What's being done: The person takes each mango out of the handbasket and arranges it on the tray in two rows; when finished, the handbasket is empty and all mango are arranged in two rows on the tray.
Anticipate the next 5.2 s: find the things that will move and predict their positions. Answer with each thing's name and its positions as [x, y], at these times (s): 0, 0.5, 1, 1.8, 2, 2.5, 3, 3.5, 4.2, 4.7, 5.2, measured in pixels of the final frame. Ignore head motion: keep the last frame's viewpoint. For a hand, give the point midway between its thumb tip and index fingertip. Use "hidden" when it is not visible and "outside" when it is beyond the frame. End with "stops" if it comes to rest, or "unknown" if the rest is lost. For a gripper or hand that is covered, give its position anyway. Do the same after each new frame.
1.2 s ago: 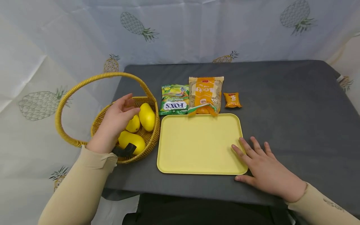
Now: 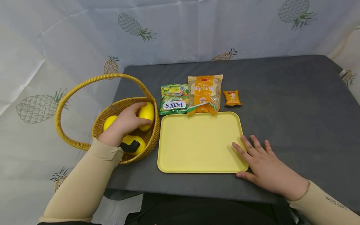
yellow mango: [146, 116] [143, 112] [162, 120] [179, 126] stops
yellow mango: [125, 121] [125, 121] [125, 121] [125, 121] [125, 121] [125, 121] [125, 121] [125, 121] [133, 119] [135, 120] [133, 114]
left hand: [148, 112] [141, 109] [163, 123] [182, 128] [182, 128] [182, 128] [170, 125] [121, 96] [126, 107] [133, 110] [131, 104]

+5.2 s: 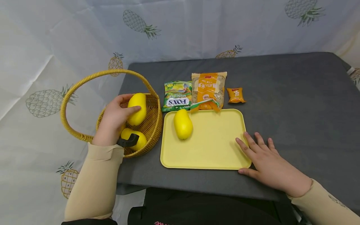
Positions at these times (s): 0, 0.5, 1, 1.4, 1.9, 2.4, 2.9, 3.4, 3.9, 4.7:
yellow mango: [137, 109] [140, 108] [168, 113] [201, 120] [219, 125] stops
left hand: [135, 101] [135, 100] [164, 109] [200, 115] [221, 119] [223, 119] [223, 119] [223, 119] [212, 121] [117, 97]

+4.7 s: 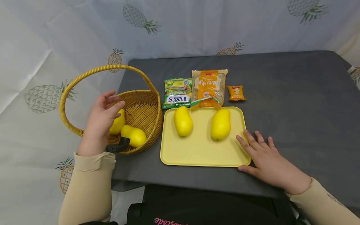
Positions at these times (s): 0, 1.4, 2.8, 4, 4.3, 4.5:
yellow mango: [117, 122] [118, 116] [154, 115] [199, 146] stops
left hand: [117, 94] [115, 112] [147, 115] [196, 146] stops

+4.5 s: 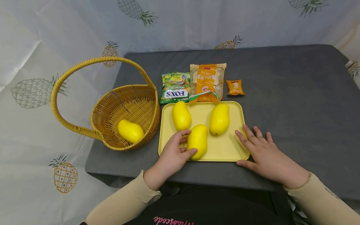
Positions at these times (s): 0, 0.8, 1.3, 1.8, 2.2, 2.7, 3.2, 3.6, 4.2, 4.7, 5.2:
yellow mango: [130, 131] [130, 131] [130, 131] [130, 131] [130, 131] [133, 130] [134, 128] [136, 120] [158, 116] [213, 133] [233, 140]
left hand: [194, 141] [190, 142] [182, 141] [138, 115] [117, 113] [127, 119] [132, 120] [133, 114] [157, 114] [216, 133] [238, 140]

